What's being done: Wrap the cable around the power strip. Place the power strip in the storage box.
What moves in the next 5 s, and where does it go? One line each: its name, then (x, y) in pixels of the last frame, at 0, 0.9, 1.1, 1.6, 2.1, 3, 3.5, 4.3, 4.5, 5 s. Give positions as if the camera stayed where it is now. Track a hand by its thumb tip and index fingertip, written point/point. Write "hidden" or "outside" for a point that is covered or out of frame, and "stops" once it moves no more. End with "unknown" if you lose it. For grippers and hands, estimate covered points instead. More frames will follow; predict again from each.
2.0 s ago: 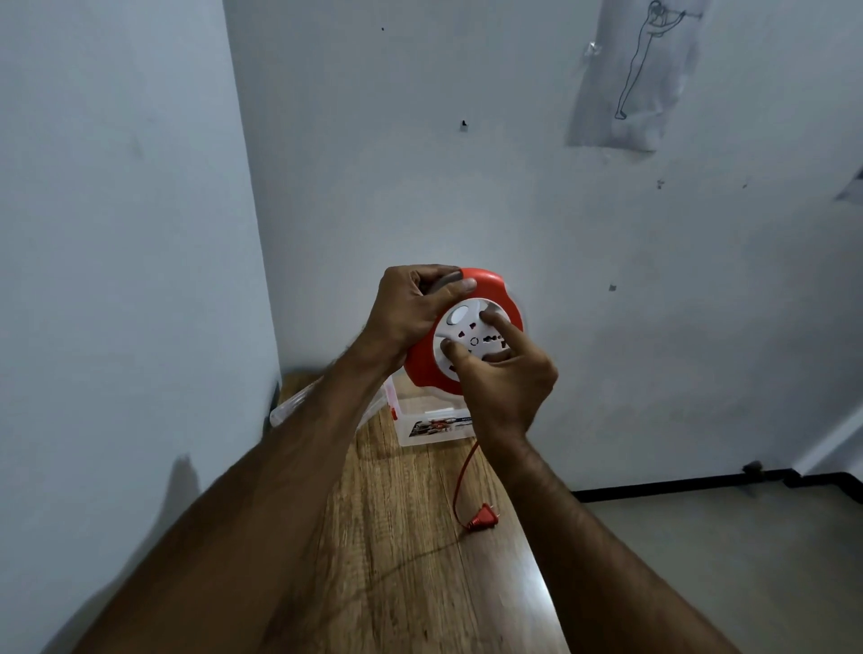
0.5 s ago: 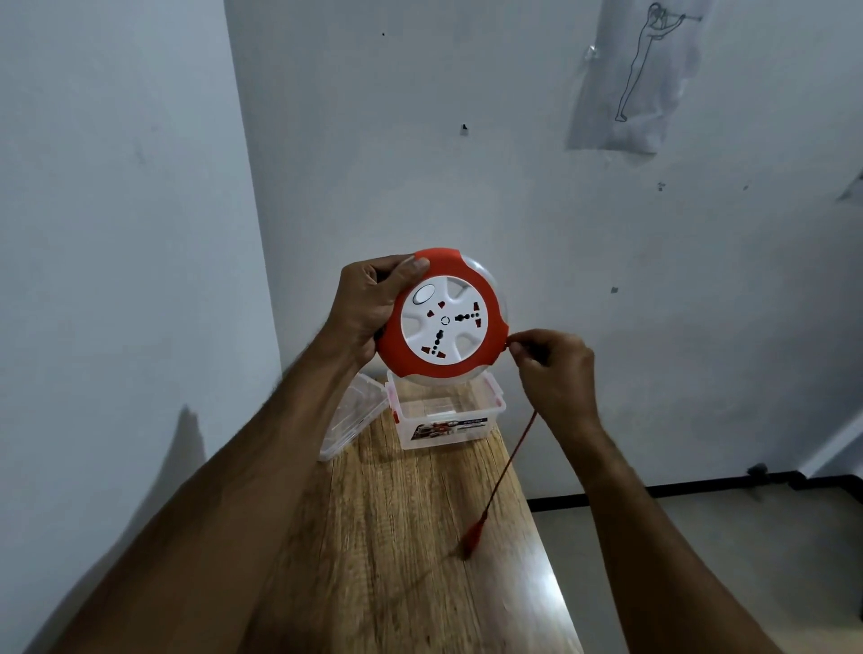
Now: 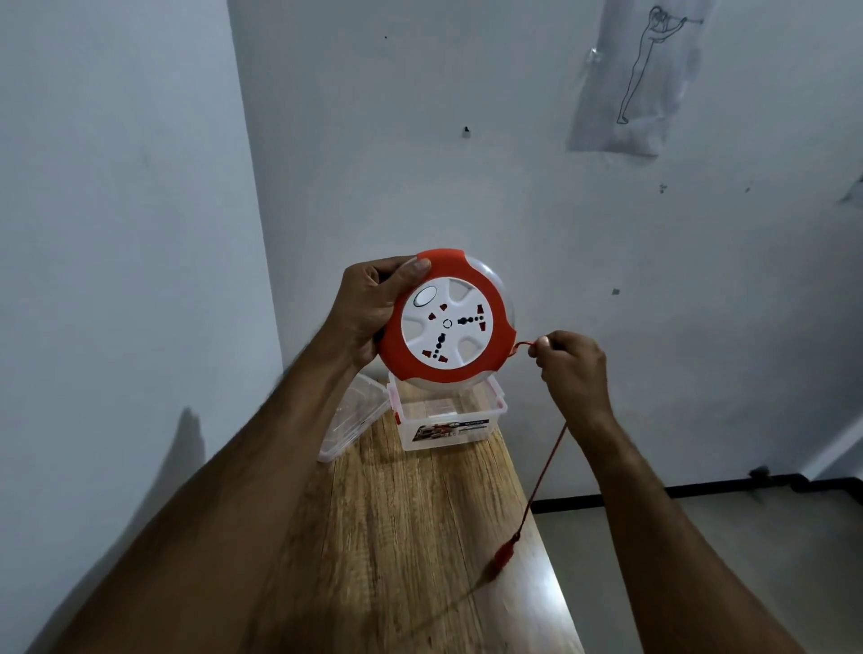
red and white round power strip reel: (446, 321) (445, 322) (442, 326) (452, 324) (464, 331) (460, 335) (459, 335) (438, 350) (420, 381) (365, 496)
left hand: (423, 260)/(432, 262) (428, 260)/(433, 259) (430, 267)/(435, 264) (444, 265)/(447, 261) (458, 277)/(455, 267) (457, 280)/(456, 271) (450, 277)/(449, 270) (412, 300)/(416, 306) (388, 335)/(400, 346) (328, 459)/(326, 459)
right hand: (547, 337)/(529, 347) (469, 378)/(434, 335) (462, 372)/(429, 317) (426, 337)/(461, 293) (470, 307)/(462, 336) (455, 386)/(452, 327) (432, 333)/(474, 302) (495, 347)/(484, 340) (475, 370)/(462, 367) (407, 473)/(396, 472)

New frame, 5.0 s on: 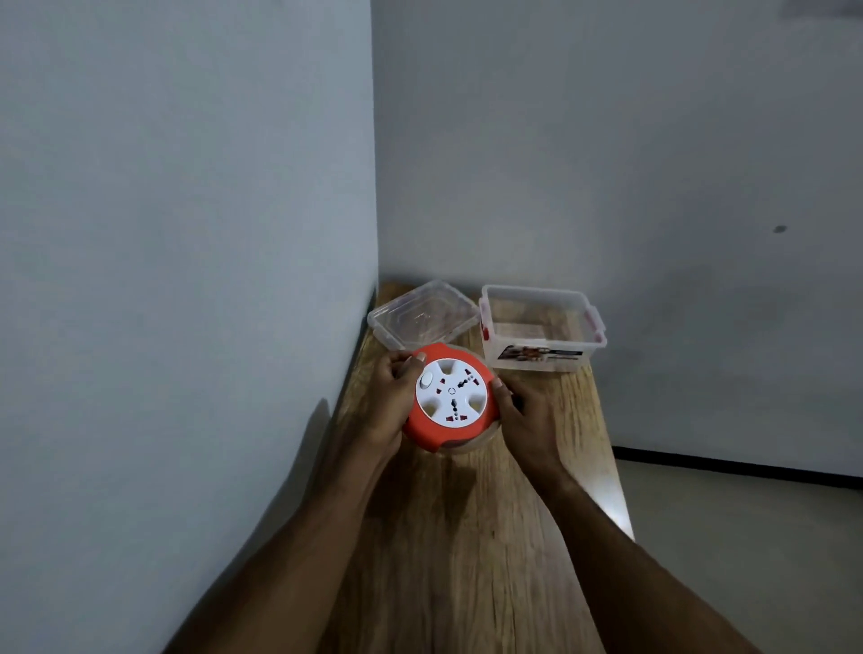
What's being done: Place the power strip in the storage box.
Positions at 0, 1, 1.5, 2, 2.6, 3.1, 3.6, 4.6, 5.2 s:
red and white round power strip reel: (452, 395) (415, 470) (406, 479) (423, 490) (423, 490) (423, 490) (423, 490) (423, 490) (407, 477)
clear plastic storage box with red latches: (539, 329) (539, 329) (539, 329) (539, 329) (548, 304) (546, 310) (554, 341) (536, 403) (536, 403)
left hand: (422, 353)/(420, 354) (387, 431)/(385, 437) (371, 432)/(376, 433) (464, 343)/(446, 331) (492, 315)/(486, 319) (499, 319)/(500, 314) (500, 346)/(501, 339) (465, 388)/(447, 376) (378, 436)/(365, 435)
right hand: (498, 382)/(485, 379) (448, 459)/(455, 465) (443, 459)/(446, 456) (528, 385)/(530, 378) (607, 332)/(622, 332) (602, 332)/(589, 329) (621, 366)/(607, 363) (625, 450)/(631, 438) (496, 466)/(498, 452)

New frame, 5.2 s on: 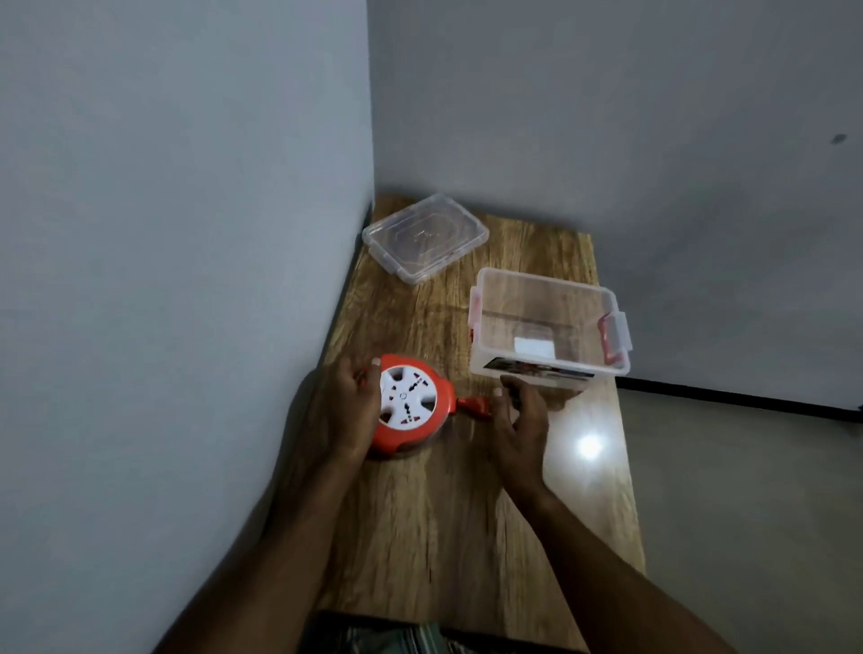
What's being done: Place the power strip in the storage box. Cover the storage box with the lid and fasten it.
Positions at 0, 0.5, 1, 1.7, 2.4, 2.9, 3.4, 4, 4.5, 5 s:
red and white round power strip reel: (405, 401) (399, 402) (418, 360) (547, 318) (537, 332) stops
clear plastic lid: (425, 237) (425, 237) (425, 237) (425, 237) (425, 237) (425, 237) (423, 232) (434, 232) (500, 227) (553, 317)
left hand: (374, 359)/(361, 357) (374, 384)/(359, 372) (382, 344)/(366, 329) (511, 299)/(519, 287) (514, 322)/(510, 309) (429, 238)/(421, 226) (404, 239)/(374, 237) (410, 240)/(384, 218) (454, 226)/(441, 194) (498, 316)/(500, 275)
right hand: (498, 392)/(500, 378) (425, 404)/(448, 382) (446, 355)/(474, 323) (578, 319)/(592, 304) (560, 338)/(572, 336) (511, 233)/(522, 222) (456, 217)/(465, 207) (477, 211)/(490, 211) (564, 224)/(582, 228) (623, 337)/(637, 341)

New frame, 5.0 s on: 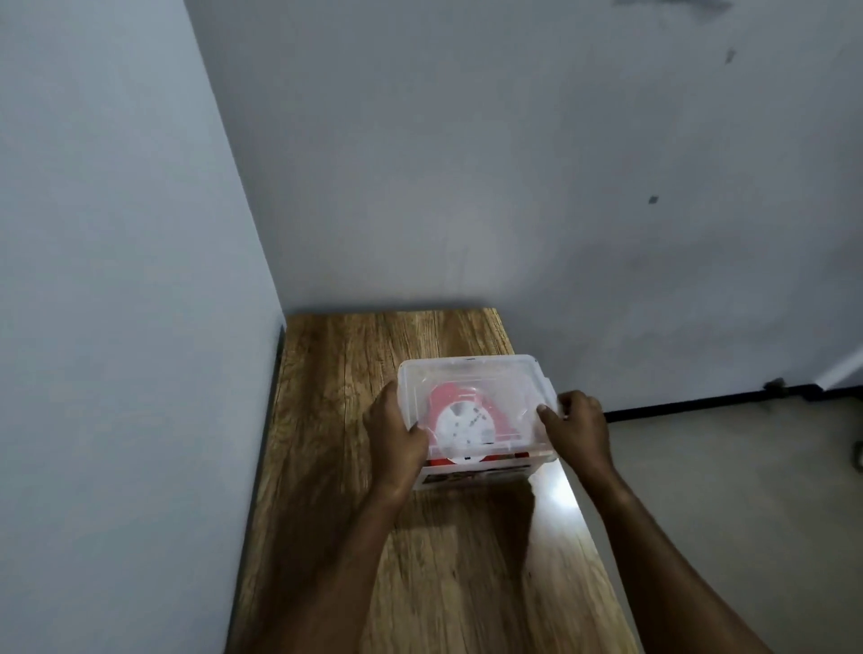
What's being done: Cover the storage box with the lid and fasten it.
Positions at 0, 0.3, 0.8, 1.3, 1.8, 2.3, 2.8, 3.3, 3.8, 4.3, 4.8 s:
red and white round power strip reel: (465, 425) (465, 425) (465, 425) (439, 431) (424, 433) stops
clear plastic storage box with red latches: (476, 436) (476, 436) (470, 431) (436, 437) stops
clear plastic lid: (476, 406) (471, 417) (469, 415) (433, 423) stops
left hand: (422, 426)/(413, 386) (421, 442)/(404, 399) (414, 436)/(418, 408) (437, 436)/(401, 388) (435, 435)/(399, 391) (436, 437)/(399, 393) (436, 438)/(399, 392) (423, 424)/(391, 389) (375, 423)/(384, 429) (366, 417)/(353, 413) (368, 420)/(357, 410)
right hand: (542, 412)/(555, 411) (544, 427)/(556, 429) (545, 421)/(549, 420) (506, 423)/(513, 423) (501, 426)/(502, 429) (503, 426)/(502, 423) (508, 422)/(511, 427) (443, 435)/(456, 407) stops

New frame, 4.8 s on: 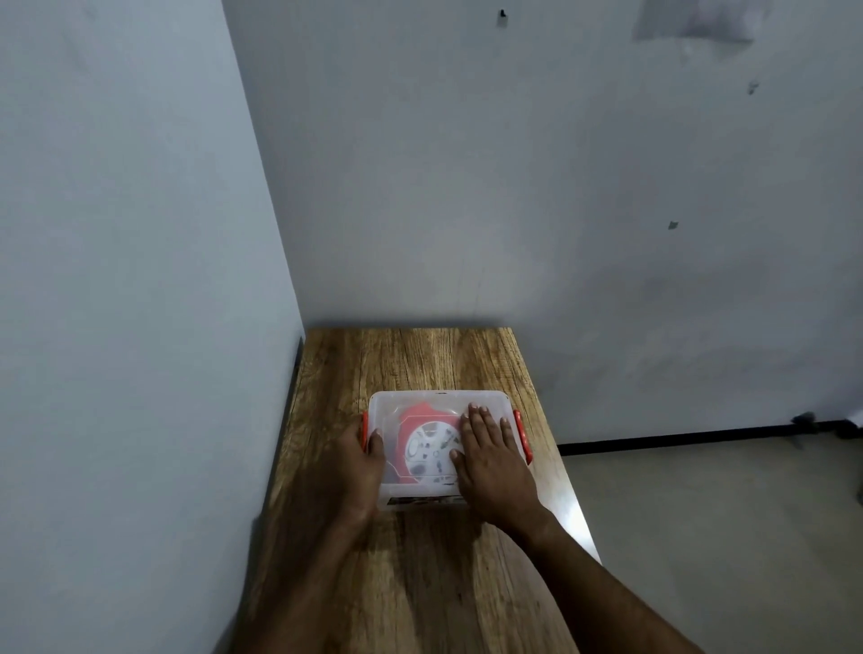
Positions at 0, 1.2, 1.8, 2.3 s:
red and white round power strip reel: (430, 446) (433, 417) (422, 309) (416, 303)
clear plastic storage box with red latches: (441, 450) (441, 435) (432, 345) (424, 342)
clear plastic lid: (441, 442) (441, 426) (433, 338) (425, 337)
left hand: (381, 431)/(371, 421) (392, 440)/(386, 438) (390, 349)/(393, 347) (386, 346)/(388, 344)
right hand: (456, 448)/(468, 418) (493, 441)/(495, 430) (476, 349)/(473, 343) (464, 345)/(465, 343)

